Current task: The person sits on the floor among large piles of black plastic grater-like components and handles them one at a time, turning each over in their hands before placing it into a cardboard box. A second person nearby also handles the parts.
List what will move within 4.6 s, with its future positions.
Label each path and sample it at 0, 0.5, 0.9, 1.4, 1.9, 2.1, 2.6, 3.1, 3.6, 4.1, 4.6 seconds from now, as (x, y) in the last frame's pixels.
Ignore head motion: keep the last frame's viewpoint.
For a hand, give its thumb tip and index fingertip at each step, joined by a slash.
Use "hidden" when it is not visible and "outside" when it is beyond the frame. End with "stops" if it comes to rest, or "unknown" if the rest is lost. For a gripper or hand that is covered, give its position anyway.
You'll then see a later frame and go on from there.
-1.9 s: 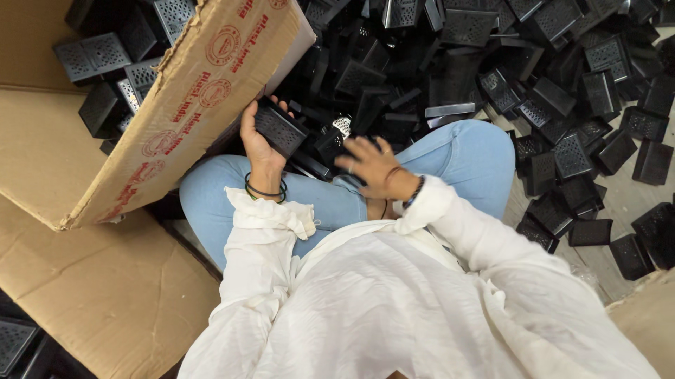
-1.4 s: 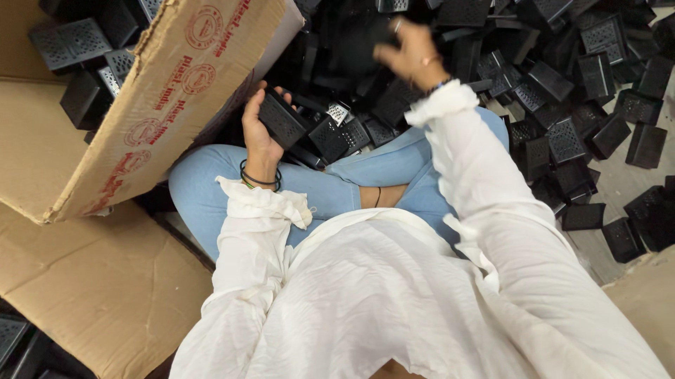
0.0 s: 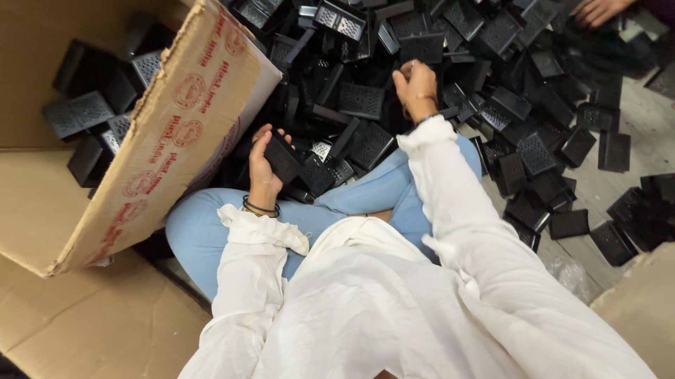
black plastic case half: (283, 156) (280, 156) (286, 162) (285, 168) (291, 179) (293, 183) (292, 166) (278, 161) (313, 146) (309, 155) (302, 160)
black perforated plastic half: hidden hidden hidden hidden hidden hidden hidden (358, 84) (324, 143) (317, 154) (305, 161)
left hand: (267, 133)/(269, 125) (256, 133)/(264, 126) (266, 137)/(273, 131) (266, 141)/(274, 136) (270, 154)/(276, 146) (273, 155)/(279, 148) (273, 141)/(279, 135) (266, 133)/(270, 129) (314, 137)/(317, 136) (287, 136)/(299, 128) (293, 142)/(288, 127)
right hand: (385, 74)/(398, 64) (385, 94)/(396, 74) (292, 88)/(284, 51) (357, 152)/(355, 132) (323, 4)/outside (319, 3)/outside (369, 79)/(367, 50) (355, 92)/(362, 81) (320, 159)/(324, 129) (315, 175)/(313, 146) (327, 163)/(317, 148)

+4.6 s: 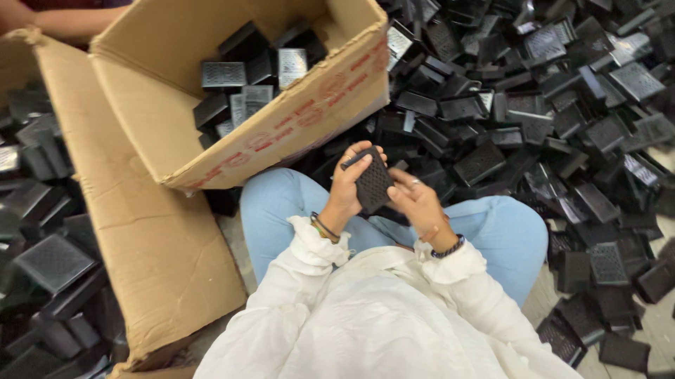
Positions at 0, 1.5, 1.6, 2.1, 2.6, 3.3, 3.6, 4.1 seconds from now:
black plastic case half: (370, 179) (265, 65) stops
black perforated plastic half: (372, 181) (265, 65) stops
black plastic case half: hidden (348, 173) (351, 177) (377, 173) (369, 172) (372, 180) (367, 181) (364, 183)
black perforated plastic half: hidden hidden hidden (391, 162) (375, 172) (375, 179) (370, 181) (368, 182)
left hand: (370, 161)/(370, 147) (349, 159)/(348, 139) (347, 156)/(345, 143) (386, 163)/(386, 163) (334, 140)/(372, 134) (342, 144)/(376, 141) (342, 150)/(372, 144) (336, 154)/(368, 150)
right hand: (392, 191)/(387, 174) (413, 120)/(414, 98) (416, 118)/(416, 104) (386, 182)/(407, 155) (373, 198)/(386, 171) (374, 200)/(385, 175) (372, 205)/(382, 180) (369, 209)/(380, 180)

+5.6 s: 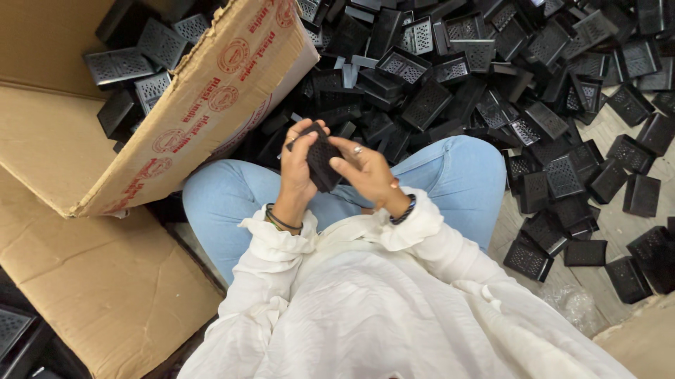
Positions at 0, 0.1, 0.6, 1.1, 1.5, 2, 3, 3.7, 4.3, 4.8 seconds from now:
black plastic case half: (319, 157) (315, 153) (330, 134) (280, 135) (141, 31) (140, 45) stops
black perforated plastic half: (321, 157) (316, 154) (330, 134) (280, 135) (141, 31) (140, 45) stops
black plastic case half: hidden hidden hidden hidden hidden (327, 135) (320, 150) (319, 162) (318, 172) (313, 174)
left hand: (313, 136)/(311, 121) (304, 134)/(304, 118) (336, 158)/(332, 142) (270, 120)/(244, 111) (186, 56)/(117, 26) (322, 123)/(310, 98) (316, 138)/(315, 120) (311, 144)/(314, 134) (309, 155)/(311, 143) (305, 157)/(306, 144)
right hand: (334, 164)/(330, 141) (341, 163)/(330, 148) (356, 152)/(349, 137) (348, 147)/(345, 127) (401, 91)/(401, 87) (360, 92)/(360, 84) (419, 63)/(393, 33) outside outside outside

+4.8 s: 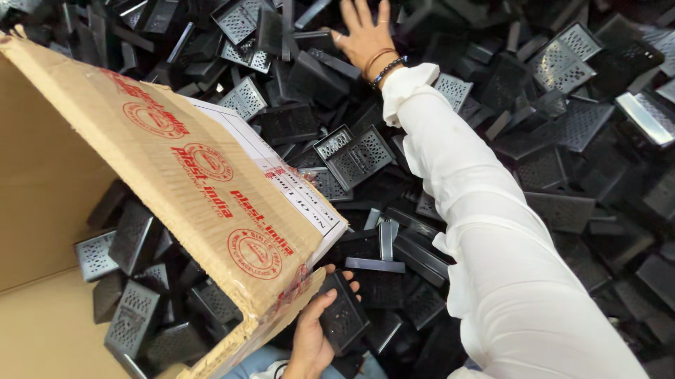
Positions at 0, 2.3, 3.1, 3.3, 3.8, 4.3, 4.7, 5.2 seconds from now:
black plastic case half: (341, 313) (319, 311) (328, 285) (333, 290) (337, 307) (334, 308) (335, 303) (334, 291)
left hand: (332, 294)/(333, 268) (304, 286)/(312, 266) (316, 262)/(321, 246) (321, 266)/(327, 250) (325, 282)/(330, 264) (322, 283)/(329, 265) (323, 277)/(329, 260) (323, 267)/(330, 250)

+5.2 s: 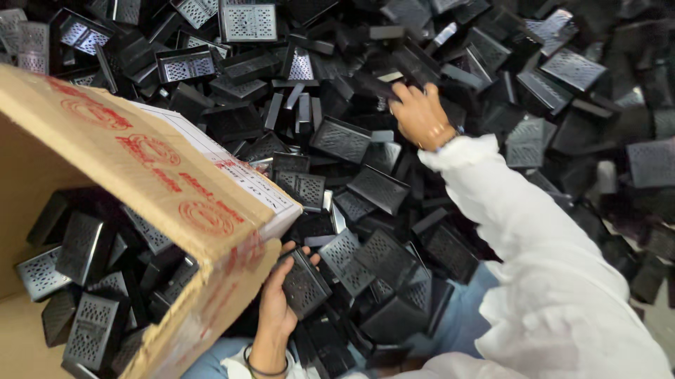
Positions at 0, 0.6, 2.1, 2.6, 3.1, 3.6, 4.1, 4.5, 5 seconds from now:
black plastic case half: (303, 282) (291, 259) (293, 282) (293, 266) (292, 255) (317, 326) (316, 326) (316, 341) (326, 358)
black perforated plastic half: hidden hidden hidden hidden hidden (405, 314) (339, 335) (333, 349) (341, 356)
left hand: (289, 261)/(294, 245) (278, 238)/(287, 227) (285, 254)/(293, 240) (286, 238)/(292, 224) (284, 227)/(288, 213) (309, 283)/(317, 281) (299, 314)/(308, 313) (258, 339)/(301, 301) (282, 366)/(309, 327)
right hand: (400, 115)/(392, 108) (372, 373)/(351, 357) (404, 112)/(405, 98) (468, 153)/(463, 144) (344, 326)/(336, 303) (379, 323)/(406, 296) outside/(353, 355) outside/(333, 352) outside/(342, 348)

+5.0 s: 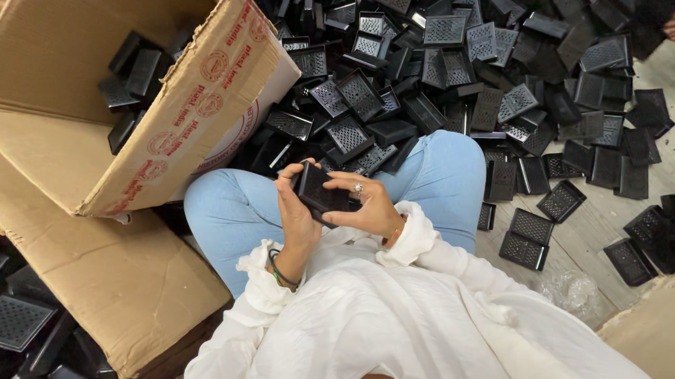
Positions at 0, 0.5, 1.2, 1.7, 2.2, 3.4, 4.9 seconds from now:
black plastic case half: (312, 192) (312, 174) (325, 181) (324, 181) (326, 180) (313, 161) (316, 168)
black perforated plastic half: (324, 191) (340, 155) (336, 182) (336, 184) (335, 181) (324, 163) (323, 168)
left hand: (277, 186)/(300, 170) (264, 155)/(298, 141) (300, 165)/(315, 149) (299, 167)/(315, 157) (299, 160)/(319, 152) (271, 162)/(306, 141) (281, 149)/(303, 133)
right hand: (328, 217)/(325, 186) (347, 185)/(348, 154) (330, 204)/(333, 174) (332, 206)/(332, 175) (331, 201)/(336, 172) (322, 191)/(317, 150) (320, 190)/(325, 164)

